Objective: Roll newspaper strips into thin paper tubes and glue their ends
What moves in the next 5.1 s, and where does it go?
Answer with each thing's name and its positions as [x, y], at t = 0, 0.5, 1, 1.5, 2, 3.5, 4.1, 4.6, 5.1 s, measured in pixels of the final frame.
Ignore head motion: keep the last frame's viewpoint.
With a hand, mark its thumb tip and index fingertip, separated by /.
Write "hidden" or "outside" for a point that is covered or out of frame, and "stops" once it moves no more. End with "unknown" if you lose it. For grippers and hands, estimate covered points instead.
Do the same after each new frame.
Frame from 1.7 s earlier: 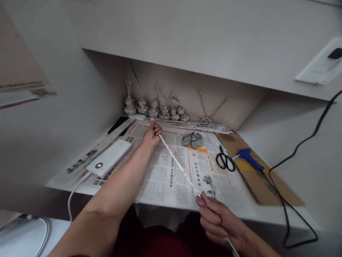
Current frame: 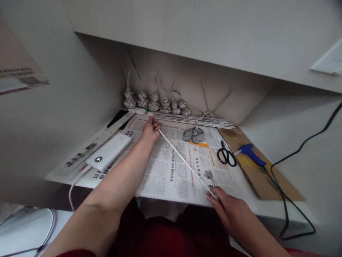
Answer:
thin rolled newspaper tube: [193, 171] [193, 181] [193, 177] [192, 172] [189, 177] [197, 171] [197, 169] [196, 164] [199, 168]
left hand: [151, 116]/[153, 119] [153, 116]/[154, 118] [153, 117]/[155, 119] [154, 116]/[156, 119] [157, 116]/[158, 119] [167, 119]/[169, 124] [169, 120]/[171, 124] [165, 118]/[168, 121] [167, 118]/[170, 120]
right hand: [209, 199]/[209, 199] [212, 198]/[215, 217] [201, 183]/[200, 197] [200, 190]/[198, 190] [203, 192]/[202, 206] [174, 140]/[174, 145] [172, 136]/[172, 141] [198, 170]/[200, 179] [200, 178]/[199, 184]

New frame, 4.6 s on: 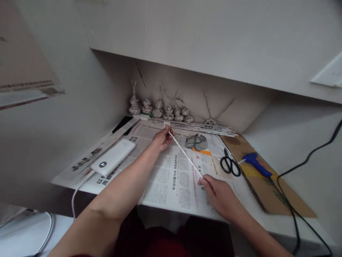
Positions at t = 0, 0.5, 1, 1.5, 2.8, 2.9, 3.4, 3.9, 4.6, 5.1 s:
thin rolled newspaper tube: [199, 173] [202, 177] [197, 179] [198, 179] [193, 184] [194, 184] [193, 182] [195, 182] [195, 182] [200, 183]
right hand: [201, 179]/[202, 188] [203, 187]/[202, 193] [202, 184]/[197, 196] [204, 187]/[202, 198] [199, 188]/[195, 200] [198, 188]/[195, 199] [196, 184]/[193, 193] [193, 174]/[195, 186] [190, 168]/[191, 178] [190, 162]/[190, 172]

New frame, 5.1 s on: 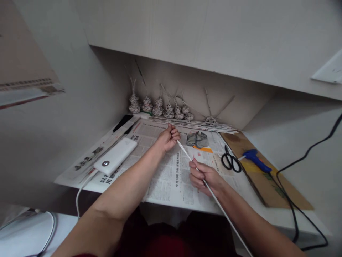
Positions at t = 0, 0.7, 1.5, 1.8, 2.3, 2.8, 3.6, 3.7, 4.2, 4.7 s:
thin rolled newspaper tube: [203, 180] [201, 179] [199, 177] [196, 179] [197, 177] [195, 178] [197, 176] [194, 180] [198, 178] [199, 177]
left hand: [170, 122]/[172, 129] [178, 124]/[179, 130] [168, 120]/[173, 126] [168, 120]/[172, 127] [167, 120]/[170, 126] [164, 119]/[168, 126] [166, 120]/[169, 127] [166, 121]/[169, 127] [171, 123]/[174, 129] [171, 125]/[175, 130]
right hand: [193, 160]/[193, 169] [186, 147]/[182, 152] [193, 163]/[191, 171] [192, 164]/[190, 175] [193, 165]/[195, 177] [190, 165]/[189, 174] [192, 163]/[191, 175] [190, 163]/[186, 176] [178, 149]/[178, 156] [179, 144]/[179, 148]

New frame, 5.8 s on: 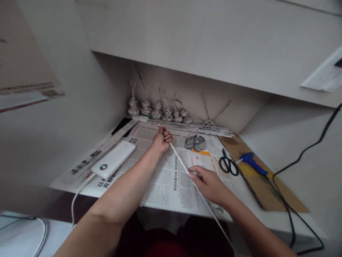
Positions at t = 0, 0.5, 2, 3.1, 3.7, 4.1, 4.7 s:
right hand: [191, 176]/[189, 173] [194, 175]/[188, 185] [192, 181]/[187, 191] [190, 174]/[188, 184] [187, 169]/[186, 179] [186, 165]/[187, 174] [183, 162]/[182, 169]

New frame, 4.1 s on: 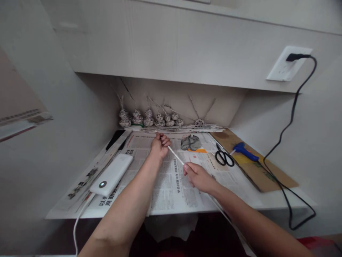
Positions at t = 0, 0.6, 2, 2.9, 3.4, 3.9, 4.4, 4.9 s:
thin rolled newspaper tube: [198, 181] [193, 182] [188, 171] [190, 166] [192, 165] [193, 166] stops
left hand: [158, 131]/[161, 135] [159, 132]/[161, 137] [156, 132]/[159, 136] [163, 132]/[167, 135] [169, 134]/[173, 133] [169, 134]/[173, 135] [170, 135]/[173, 136] [171, 135]/[174, 138]
right hand: [185, 165]/[187, 174] [181, 163]/[181, 170] [178, 155]/[179, 165] [181, 150]/[182, 159] stops

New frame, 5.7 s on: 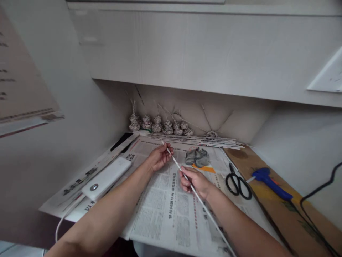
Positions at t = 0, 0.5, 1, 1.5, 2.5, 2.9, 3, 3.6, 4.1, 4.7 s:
left hand: [167, 144]/[169, 146] [168, 144]/[171, 145] [166, 143]/[170, 145] [167, 144]/[171, 146] [169, 145]/[172, 148] [169, 145]/[172, 149] [170, 145]/[172, 149] [170, 145]/[172, 149] [160, 140]/[162, 144] [157, 139]/[159, 143]
right hand: [182, 165]/[181, 175] [181, 166]/[180, 177] [181, 165]/[179, 175] [180, 166]/[181, 176] [181, 165]/[179, 175] [180, 166]/[179, 175] [179, 166]/[179, 176] [180, 167]/[179, 176] [178, 170]/[177, 181] [177, 170]/[177, 184]

